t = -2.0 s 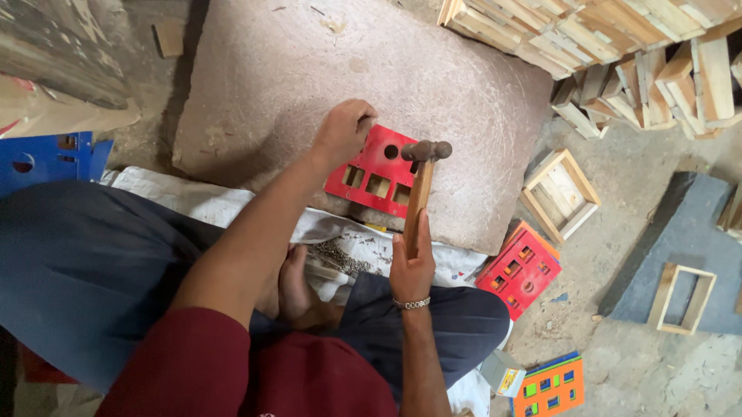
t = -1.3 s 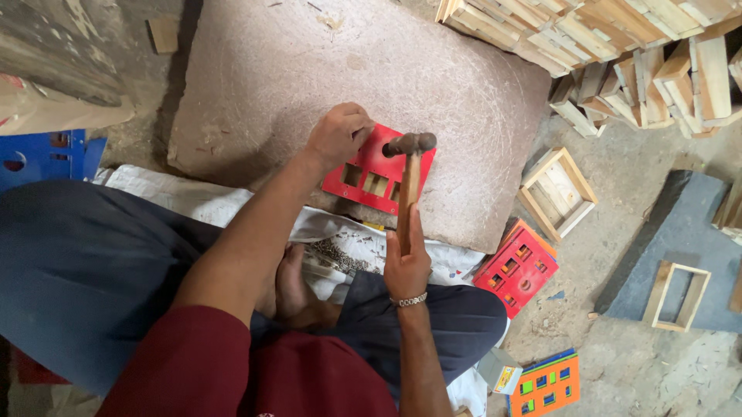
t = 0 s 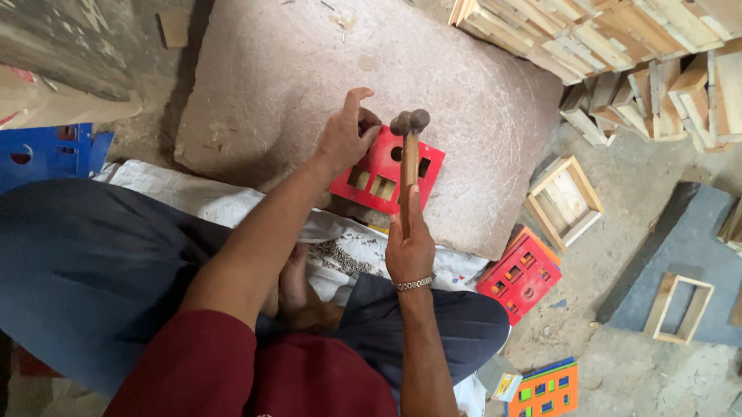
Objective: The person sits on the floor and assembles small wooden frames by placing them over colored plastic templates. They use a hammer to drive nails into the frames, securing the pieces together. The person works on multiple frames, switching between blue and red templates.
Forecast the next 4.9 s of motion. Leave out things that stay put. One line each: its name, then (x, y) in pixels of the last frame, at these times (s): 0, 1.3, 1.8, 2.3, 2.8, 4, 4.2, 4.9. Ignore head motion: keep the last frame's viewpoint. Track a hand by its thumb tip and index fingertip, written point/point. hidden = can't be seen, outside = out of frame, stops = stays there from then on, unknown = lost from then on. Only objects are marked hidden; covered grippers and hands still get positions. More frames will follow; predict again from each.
ball-peen hammer with wooden handle: (409, 162) (395, 157) (402, 158) (409, 183) (416, 245) (445, 243) (462, 216) (457, 210)
wooden box with red cut-out face: (390, 171) (389, 171) (390, 170) (388, 167) (367, 175) (399, 151) stops
left hand: (378, 128)/(369, 92) (364, 120)/(363, 99) (368, 117)/(364, 99) (367, 121)/(365, 98) (347, 180)/(312, 169) (404, 178)/(404, 138) stops
right hand: (394, 215)/(418, 185) (388, 201)/(407, 174) (388, 209)/(408, 177) (391, 231)/(418, 204) (395, 279)/(435, 257) (411, 282)/(455, 260) (425, 271)/(467, 248) (422, 264)/(461, 238)

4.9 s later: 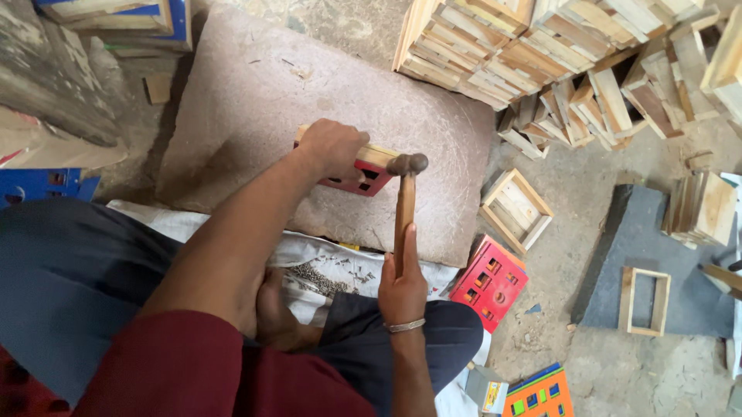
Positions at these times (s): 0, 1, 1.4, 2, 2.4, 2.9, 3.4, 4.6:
ball-peen hammer with wooden handle: (406, 204) (411, 249) (411, 252) (412, 248) (411, 248) (413, 244) (406, 233) (391, 168)
wooden box with red cut-out face: (350, 164) (335, 168) stops
left hand: (357, 186)/(352, 155) (323, 301)/(323, 295) (324, 298)/(331, 293) (346, 280)/(346, 277) (352, 153)/(356, 147) (364, 140)/(364, 137) (365, 142)/(364, 142) (360, 144)/(353, 109)
right hand: (386, 256)/(414, 226) (392, 276)/(413, 257) (393, 276)/(416, 258) (394, 274)/(416, 256) (393, 273)/(415, 256) (396, 269)/(416, 253) (387, 264)/(415, 239) (381, 209)/(397, 179)

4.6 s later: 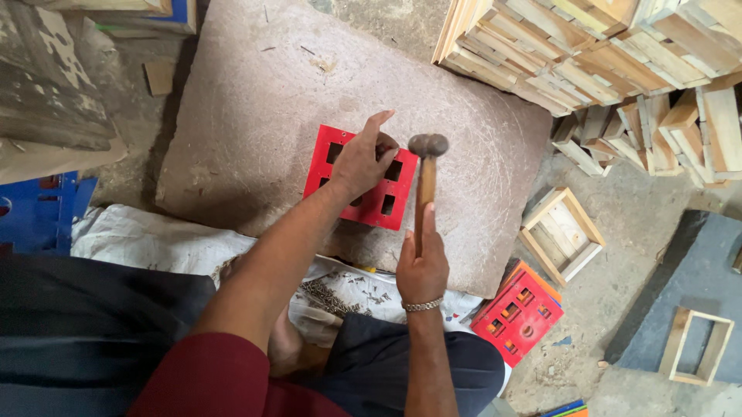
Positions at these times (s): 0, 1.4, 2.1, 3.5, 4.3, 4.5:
ball-peen hammer with wooden handle: (425, 188) (436, 252) (431, 295) (439, 285) (387, 196) (376, 186)
wooden box with red cut-out face: (361, 178) (364, 169) (364, 191) stops
left hand: (392, 153)/(387, 111) (381, 142)/(382, 120) (315, 310)/(317, 304) (348, 148)/(353, 146) (348, 148)/(337, 112) (348, 148)/(337, 111)
right hand: (409, 234)/(432, 203) (409, 288)/(444, 264) (409, 312)/(439, 288) (417, 310)/(446, 287) (374, 246)/(396, 210) (370, 233)/(385, 195)

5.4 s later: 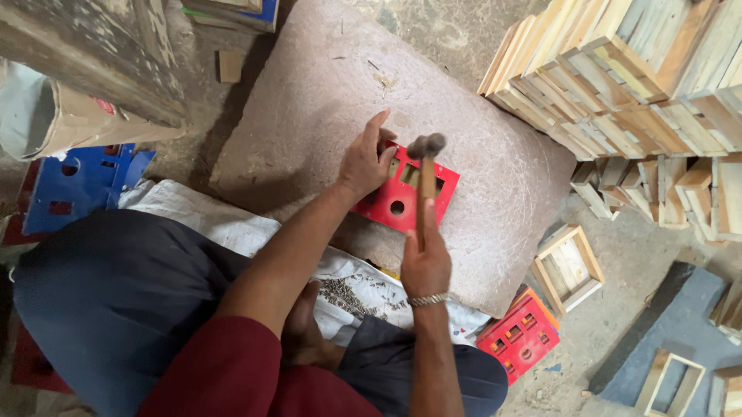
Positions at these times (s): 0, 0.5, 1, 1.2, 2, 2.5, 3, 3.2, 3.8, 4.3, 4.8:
ball-peen hammer with wooden handle: (425, 185) (418, 184) (426, 220) (449, 278) (463, 259) (472, 253) (472, 247) (466, 248) (456, 262) (438, 301) (432, 307)
wooden box with red cut-out face: (403, 191) (403, 194) (400, 192) (401, 198) (415, 207) outside outside outside stops
open wooden tray frame: (657, 37) (657, 37) (657, 37) (657, 37) (657, 37) (657, 37) (657, 37) (657, 37) (471, 152) (372, 238) (423, 229)
left hand: (392, 150)/(384, 110) (382, 146)/(381, 121) (380, 142)/(378, 124) (380, 160)/(389, 154) (377, 223)/(378, 221) outside outside (561, 49)/outside (454, 217)/(451, 204) (406, 248)/(421, 233) (423, 238)/(438, 225)
right hand: (411, 228)/(435, 194) (401, 224)/(421, 193) (405, 253)/(435, 230) (422, 303)/(455, 285) (428, 266)/(484, 256) (434, 264)/(488, 256) (434, 259)/(488, 252) (431, 259)/(486, 251) (428, 267)/(474, 258) (422, 306)/(421, 300) (413, 319)/(413, 313)

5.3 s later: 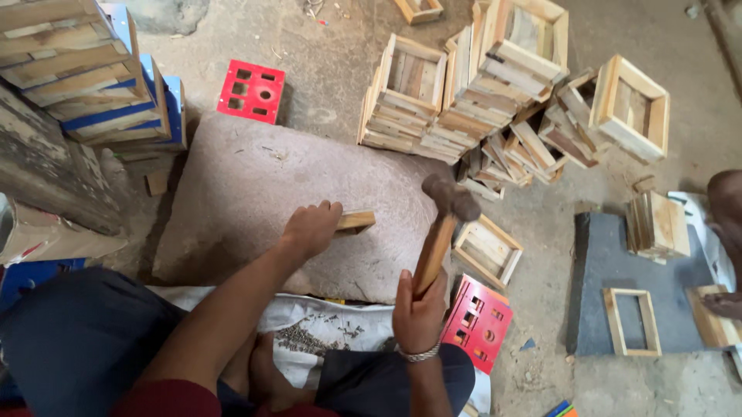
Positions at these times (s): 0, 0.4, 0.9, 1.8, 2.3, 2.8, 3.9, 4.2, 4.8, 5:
ball-peen hammer with wooden handle: (436, 249) (393, 271) (360, 266) (405, 284) (397, 286) stops
open wooden tray frame: (340, 221) (339, 225) (346, 222) (319, 240) (330, 239) (333, 245) (323, 257) stops
red plastic cut-out panel: (477, 323) (477, 323) (477, 323) (477, 323) (477, 318) (474, 322) (324, 245) (325, 242) stops
left hand: (329, 224)/(331, 217) (331, 238)/(334, 212) (316, 233)/(307, 221) (302, 244)/(294, 240) (323, 274)/(334, 265) (317, 276)/(330, 268) (282, 231)/(288, 219) (283, 227)/(289, 215) (286, 233)/(286, 232) (287, 231)/(288, 231)
right hand: (404, 276)/(419, 269) (373, 309)/(383, 310) (352, 319)/(361, 302) (386, 294)/(391, 295) (456, 302)/(465, 311) (457, 316)/(465, 321) (336, 280)/(343, 256) (338, 278)/(345, 261) (332, 276)/(355, 248) (331, 276)/(353, 247)

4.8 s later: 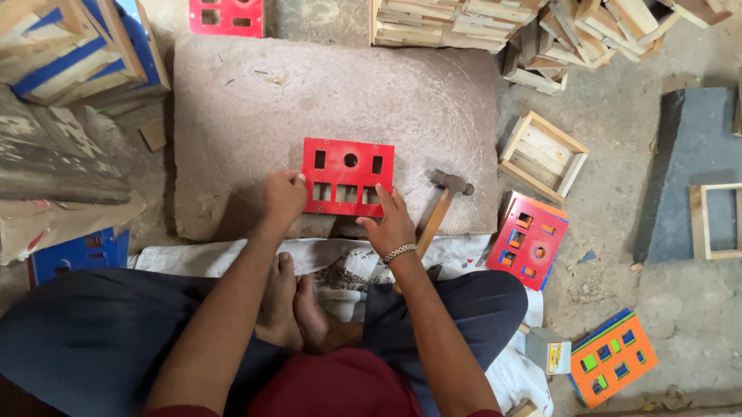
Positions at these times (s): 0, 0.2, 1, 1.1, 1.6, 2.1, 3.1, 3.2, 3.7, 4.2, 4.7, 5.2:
ball-peen hammer with wooden handle: (436, 215) (436, 215) (436, 221) (438, 222) (432, 221) (431, 217) (421, 197) (410, 198) (398, 173) (399, 171) (402, 169) (423, 159)
left hand: (302, 176)/(302, 174) (302, 174)/(304, 173) (344, 284)/(342, 281) (352, 284)/(350, 281) (364, 185)/(364, 179) (368, 148)/(371, 140) (370, 147)/(372, 144) (371, 146)/(372, 140) (369, 148)/(359, 120) (369, 148)/(357, 122) (370, 148)/(356, 125) (364, 147)/(351, 120)
right hand: (358, 220)/(380, 185) (357, 221)/(378, 184) (414, 251)/(414, 249) (413, 253)/(416, 252) (406, 250)/(410, 246) (405, 246)/(408, 241) (410, 227)/(433, 201) (401, 229)/(422, 200) (394, 209)/(406, 179) (396, 209)/(406, 178) (397, 206)/(407, 175) (410, 202)/(426, 177)

